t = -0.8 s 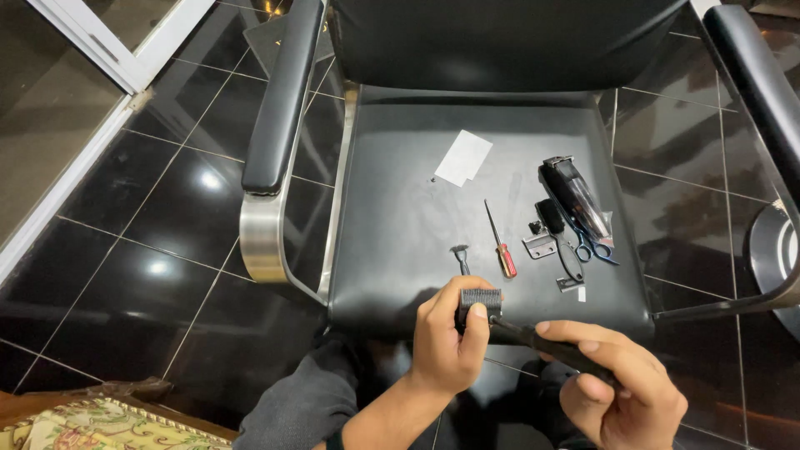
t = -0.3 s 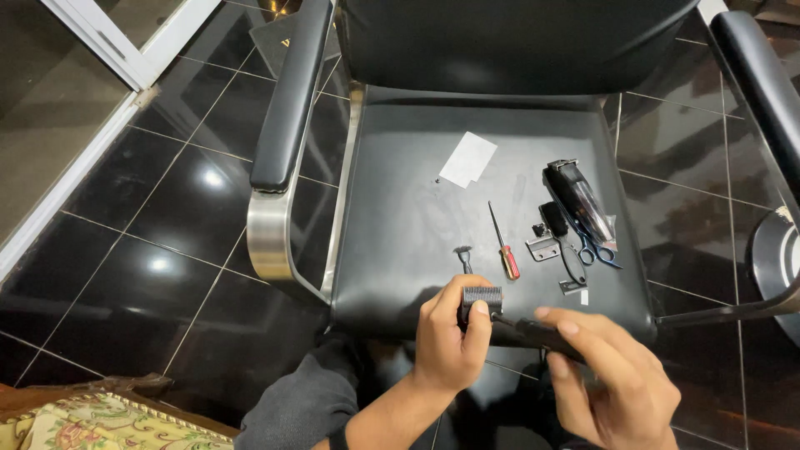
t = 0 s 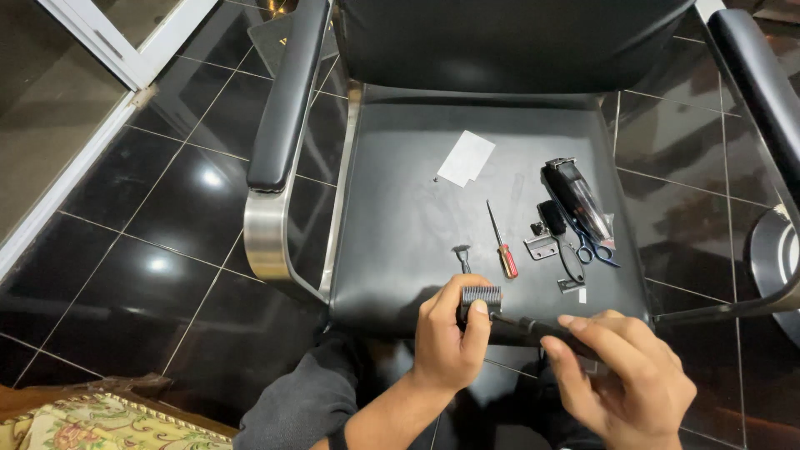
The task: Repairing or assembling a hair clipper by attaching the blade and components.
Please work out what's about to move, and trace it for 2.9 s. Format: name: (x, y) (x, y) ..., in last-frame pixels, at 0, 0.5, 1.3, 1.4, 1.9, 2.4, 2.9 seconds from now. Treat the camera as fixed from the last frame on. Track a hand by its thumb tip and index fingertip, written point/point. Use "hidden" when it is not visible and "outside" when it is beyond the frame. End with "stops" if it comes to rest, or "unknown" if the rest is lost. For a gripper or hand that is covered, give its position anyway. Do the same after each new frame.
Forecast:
black hair clipper with silver blade: (480, 307) (480, 307) (478, 307) (478, 307) (478, 307) (479, 306) (444, 286)
black-handled screwdriver: (554, 335) (554, 337) (554, 335) (553, 336) (555, 336) (548, 331) (614, 300)
left hand: (480, 300)/(487, 290) (481, 301)/(488, 293) (479, 300)/(488, 292) (480, 300)/(488, 291) (481, 299)/(488, 292) (479, 300)/(488, 291) (434, 263)/(452, 262)
right hand: (547, 333)/(584, 317) (556, 329)/(580, 324) (549, 323)/(566, 323) (547, 337)/(566, 322) (550, 338)/(559, 311) (550, 327)/(559, 325) (658, 290)/(663, 293)

